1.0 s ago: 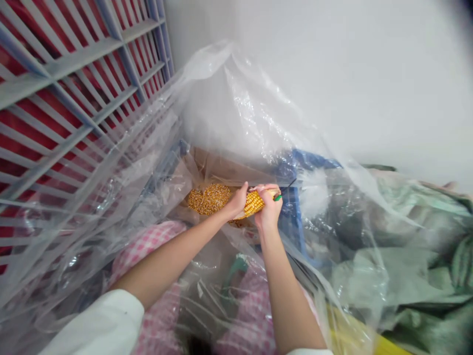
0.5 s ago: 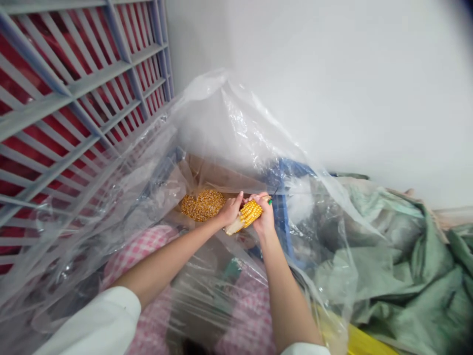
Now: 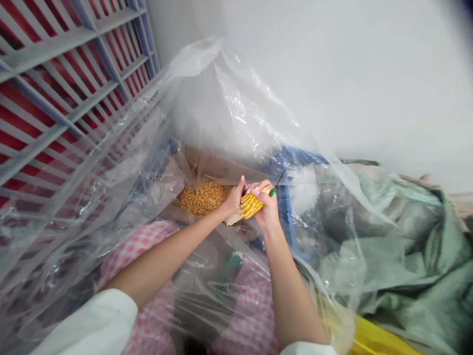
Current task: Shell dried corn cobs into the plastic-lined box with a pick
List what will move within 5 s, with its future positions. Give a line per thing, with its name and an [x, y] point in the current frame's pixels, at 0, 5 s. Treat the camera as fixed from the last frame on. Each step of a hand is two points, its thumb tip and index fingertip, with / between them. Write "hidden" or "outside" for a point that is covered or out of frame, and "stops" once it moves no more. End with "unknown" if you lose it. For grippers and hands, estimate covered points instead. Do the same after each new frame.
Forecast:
dried yellow corn cob: [248, 206] [265, 196]
green-handled metal pick: [274, 190] [296, 188]
right hand: [255, 191]/[260, 191] [288, 177]/[283, 182]

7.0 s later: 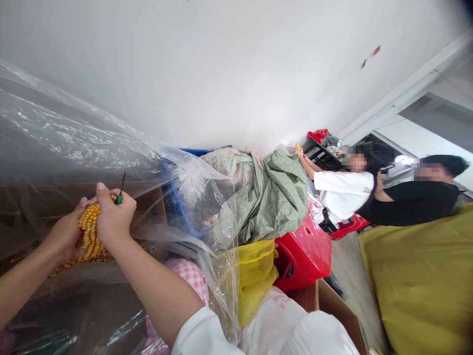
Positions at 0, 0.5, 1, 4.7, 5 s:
dried yellow corn cob: [91, 227] [108, 216] [108, 216] [121, 216] [116, 216]
green-handled metal pick: hidden [142, 191] [143, 189] [156, 189] [155, 188]
left hand: [93, 202]/[111, 205] [99, 204]/[107, 204] [100, 208]/[114, 208] [113, 207]/[121, 214] [101, 202]/[117, 207]

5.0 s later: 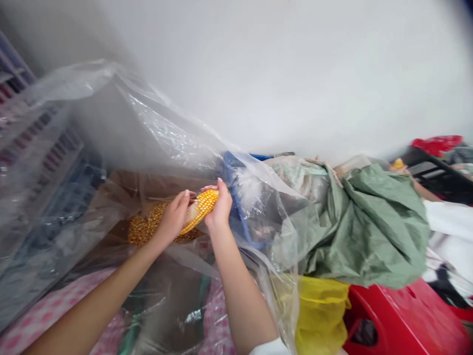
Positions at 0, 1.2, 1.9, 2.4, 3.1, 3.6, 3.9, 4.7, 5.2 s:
dried yellow corn cob: [200, 209] [204, 207] [204, 206] [200, 210] [201, 210] [197, 215] [197, 216] stops
green-handled metal pick: [230, 190] [229, 186] hidden hidden [226, 184] [225, 180] stops
left hand: [192, 195]/[198, 200] [200, 206]/[202, 214] [203, 204]/[205, 211] [197, 200]/[202, 211] [197, 202]/[205, 210] [196, 196]/[210, 197] [198, 203]/[208, 201] [195, 203]/[207, 200] [196, 199]/[214, 210]

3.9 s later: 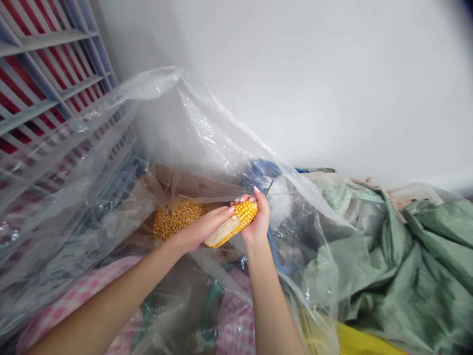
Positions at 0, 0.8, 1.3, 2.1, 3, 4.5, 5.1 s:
dried yellow corn cob: [233, 224] [230, 228] [232, 228] [237, 223] [213, 201] hidden [196, 183]
green-handled metal pick: [268, 190] [261, 190] [266, 190] [268, 187] [253, 184] [219, 208] [221, 199]
left hand: [237, 210]/[244, 209] [233, 210]/[243, 208] [235, 206]/[249, 220] [239, 212]/[250, 209] [209, 182]/[222, 194] unknown
right hand: [256, 190]/[253, 204] [253, 190]/[251, 205] [258, 191]/[255, 207] [264, 184]/[252, 198] [257, 187]/[246, 198] [217, 209]/[221, 218] [224, 206]/[224, 208]

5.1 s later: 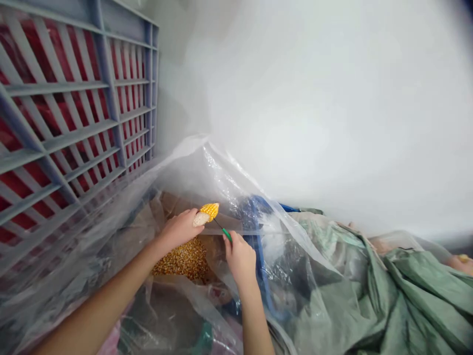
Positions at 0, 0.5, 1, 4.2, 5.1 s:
dried yellow corn cob: [205, 215] [216, 219] [219, 219] [240, 217] [264, 230]
green-handled metal pick: [225, 232] [231, 230] [239, 227] hidden hidden
left hand: [202, 226]/[200, 220] [207, 200]/[219, 204] [212, 205]/[219, 205] [233, 229]/[235, 222] unknown

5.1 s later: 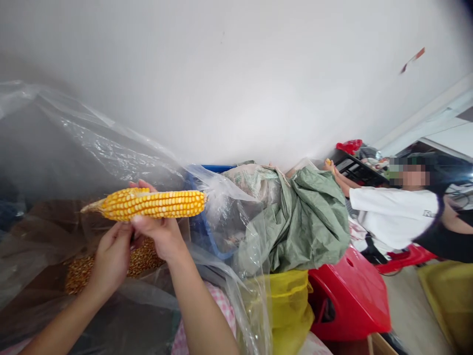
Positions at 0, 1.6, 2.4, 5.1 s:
dried yellow corn cob: [148, 204] [141, 203] [174, 200] hidden
green-handled metal pick: hidden [121, 229] [143, 217] hidden
right hand: [134, 218]/[139, 184] [141, 209]/[141, 190] [181, 192]/[173, 195] unknown

